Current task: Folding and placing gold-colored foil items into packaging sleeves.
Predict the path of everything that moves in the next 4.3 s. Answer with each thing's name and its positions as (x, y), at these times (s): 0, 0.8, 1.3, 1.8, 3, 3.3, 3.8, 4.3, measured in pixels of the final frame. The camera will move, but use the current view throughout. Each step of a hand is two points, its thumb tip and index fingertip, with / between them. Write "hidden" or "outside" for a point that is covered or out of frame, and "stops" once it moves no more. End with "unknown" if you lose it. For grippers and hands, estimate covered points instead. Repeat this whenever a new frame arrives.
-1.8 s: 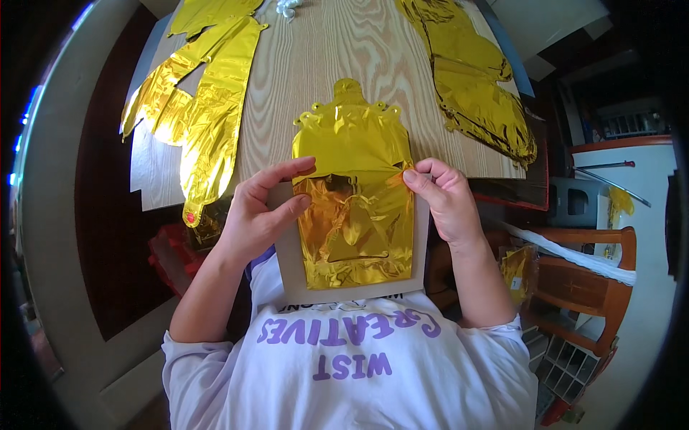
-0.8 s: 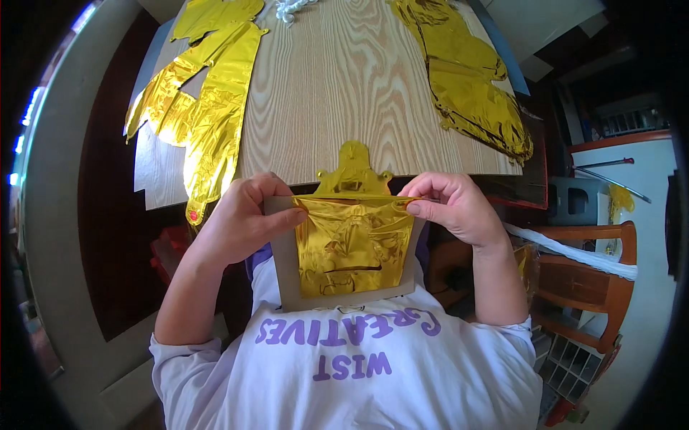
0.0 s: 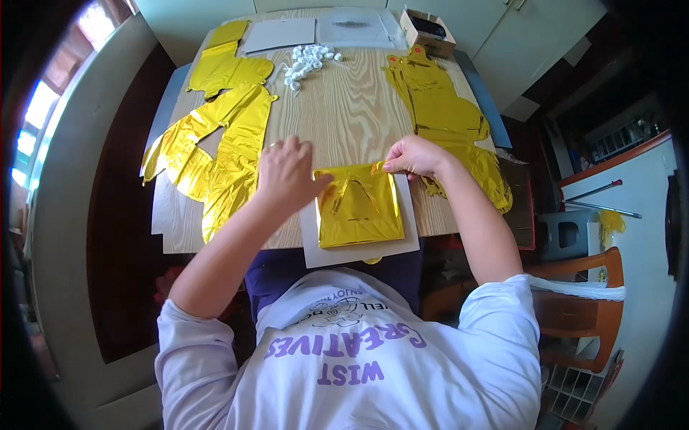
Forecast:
folded gold foil balloon: (358, 206) (357, 204) (358, 205) (353, 207) (356, 213) (364, 225) (360, 218) (360, 215)
left hand: (333, 185)/(309, 156) (372, 214)/(363, 168) (361, 208)/(358, 167) (359, 205)/(354, 164) (350, 227)/(344, 179) (360, 241)/(357, 190) (376, 233)/(361, 186) (380, 227)/(363, 180)
right hand: (383, 169)/(386, 171) (382, 228)/(391, 189) (358, 273)/(357, 230) (361, 280)/(354, 238) (404, 258)/(416, 240) (415, 247)/(409, 245) (403, 247)/(399, 242) (400, 246)/(397, 239)

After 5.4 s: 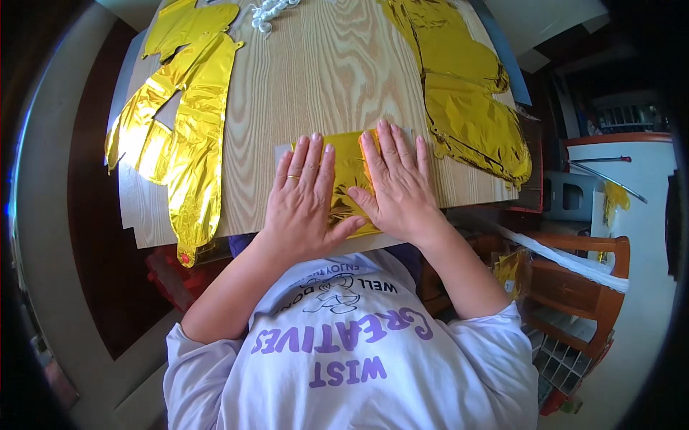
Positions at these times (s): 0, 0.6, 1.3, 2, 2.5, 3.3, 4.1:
folded gold foil balloon: (344, 185) (341, 177) (335, 165) (346, 163) (343, 163) (341, 159) (334, 147)
gray cardboard sheet: (347, 193) (342, 185) (336, 173) (345, 175) (404, 209) (331, 149) (328, 151)
left hand: (359, 217)/(328, 148) (351, 202)/(330, 141) (347, 197)/(325, 130) (351, 159)/(330, 112) (342, 167)/(323, 119) (340, 166)/(318, 117) (272, 170)/(266, 100)

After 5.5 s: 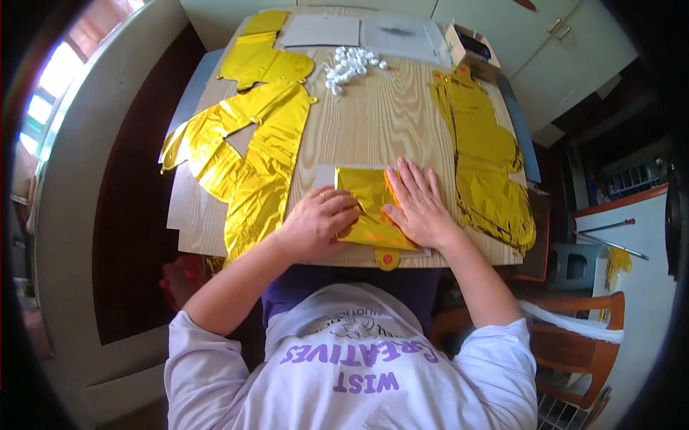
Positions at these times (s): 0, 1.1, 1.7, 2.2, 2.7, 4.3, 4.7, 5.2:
folded gold foil balloon: (375, 209) (378, 202) (382, 203) (382, 201) (382, 191) (367, 208) stops
left hand: (345, 236)/(360, 212) (339, 216)/(355, 202) (345, 198)/(351, 191) (349, 195)/(351, 191) (348, 192)/(351, 186) (359, 232)/(354, 173) (342, 202)/(341, 154) (373, 227)/(357, 174)
right hand: (387, 207)/(394, 169) (422, 256)/(426, 253) (391, 269)/(389, 242) (395, 260)/(392, 246) (396, 211)/(400, 206) (370, 214)/(392, 174) (380, 219)/(395, 176) (377, 218)/(392, 175)

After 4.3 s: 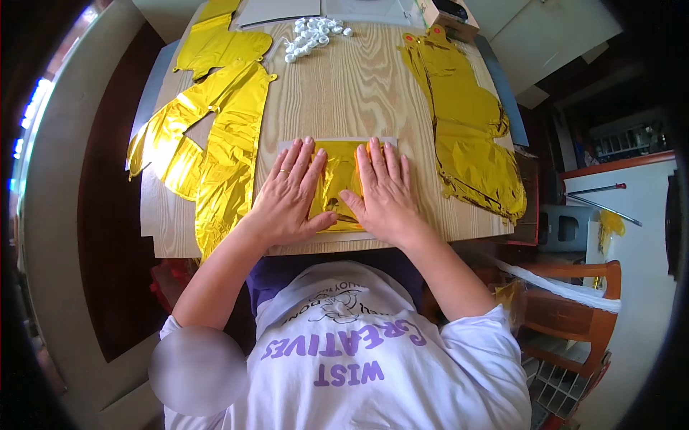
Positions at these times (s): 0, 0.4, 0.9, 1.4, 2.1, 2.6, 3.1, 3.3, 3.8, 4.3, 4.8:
folded gold foil balloon: (340, 186) (349, 191) (346, 188) (370, 186) (366, 187) (366, 187) (361, 187) (365, 223) (368, 222) (390, 250) (392, 215)
gray cardboard sheet: (339, 193) (339, 193) (339, 193) (339, 193) (339, 193) (339, 193) (356, 191) (359, 226) (362, 224) (382, 256) (390, 215)
clear plastic sleeve with warning text: hidden hidden hidden (368, 3) (370, 11) (340, 69) (345, 70) (334, 101) (338, 114) (342, 129) (352, 133)
left hand: (334, 213)/(323, 149) (311, 182)/(306, 131) (348, 205)/(327, 149) (366, 210)/(348, 160) (356, 142)/(350, 95) (350, 111)/(368, 73) (307, 91)/(309, 82) (316, 132)/(318, 126) (324, 157)/(322, 150) (325, 169)/(327, 164) (315, 188)/(327, 177)
right hand: (345, 191)/(365, 145) (355, 196)/(368, 147) (353, 195)/(365, 147) (375, 12)/(387, 14) (388, 19)/(397, 31) (369, 88)/(379, 96) (362, 161)/(368, 139) (358, 193)/(359, 164) (396, 256)/(380, 248) (425, 268)/(417, 261) (407, 245)/(400, 235)

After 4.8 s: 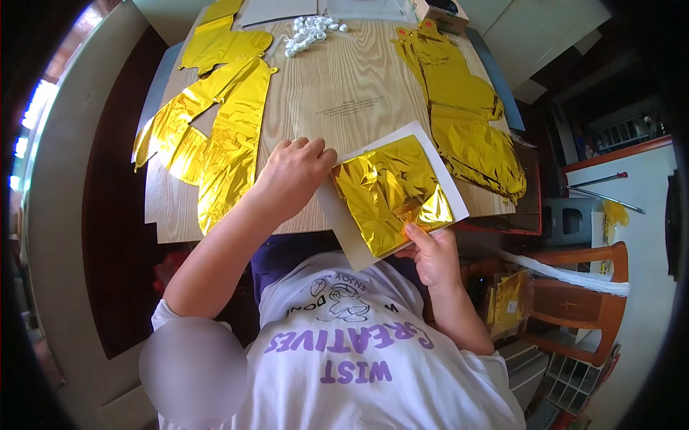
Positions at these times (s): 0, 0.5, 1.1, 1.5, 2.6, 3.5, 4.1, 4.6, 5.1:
folded gold foil balloon: (392, 195) (383, 199) (374, 190) (337, 239) (347, 229) (357, 186) (359, 189) (360, 195) (359, 199)
gray cardboard sheet: (390, 196) (382, 199) (369, 191) (334, 244) (344, 233) (353, 193) (356, 196) (357, 201) (357, 204)
clear plastic sleeve with warning text: (349, 116) (356, 127) (348, 130) (335, 207) (344, 226) (353, 192) (356, 195) (357, 201) (356, 204)
left hand: (315, 170)/(326, 158) (320, 182)/(334, 171) (297, 163)/(288, 138) (300, 204)/(300, 168) (299, 291)/(289, 243) (315, 252)/(286, 207) (322, 257)/(290, 205) (322, 258)/(299, 210) (322, 257)/(305, 216)
right hand: (408, 224)/(401, 216) (395, 228)/(389, 215) (389, 225)/(382, 211) (433, 246)/(398, 233) (405, 250)/(385, 245) (403, 242)/(400, 221) (411, 243)/(404, 233) (414, 246)/(408, 229) (411, 245)/(407, 237)

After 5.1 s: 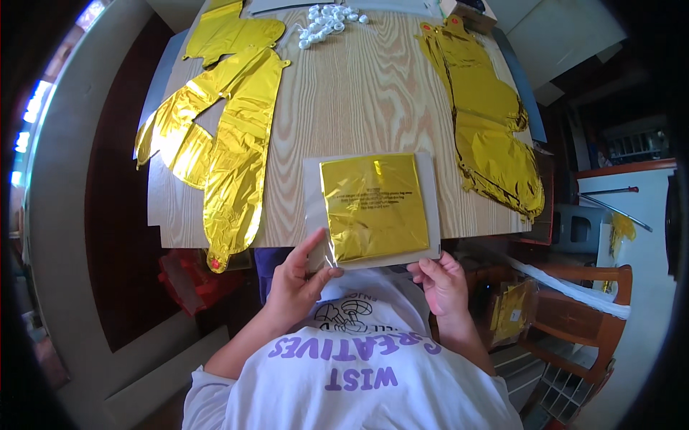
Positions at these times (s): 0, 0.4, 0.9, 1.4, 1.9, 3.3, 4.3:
folded gold foil balloon: (375, 207) (370, 208) (375, 202) (370, 203) (379, 192) (378, 188) (362, 178)
gray cardboard sheet: (371, 213) (367, 212) (369, 206) (365, 206) (376, 194) (375, 191) (360, 180)
clear plastic sleeve with warning text: (371, 213) (367, 212) (369, 207) (365, 208) (376, 196) (374, 194) (360, 183)
left hand: (333, 268)/(316, 223) (331, 234)/(315, 193) (398, 202)/(371, 141) (367, 190)/(353, 137) (325, 246)/(322, 209) (352, 265)/(364, 213) (380, 242)/(394, 199)
right hand: (424, 259)/(421, 250) (412, 261)/(405, 247) (406, 258)/(397, 250) (397, 258)/(386, 257) (406, 246)/(398, 246) (385, 268)/(377, 272) (425, 160)/(424, 151)

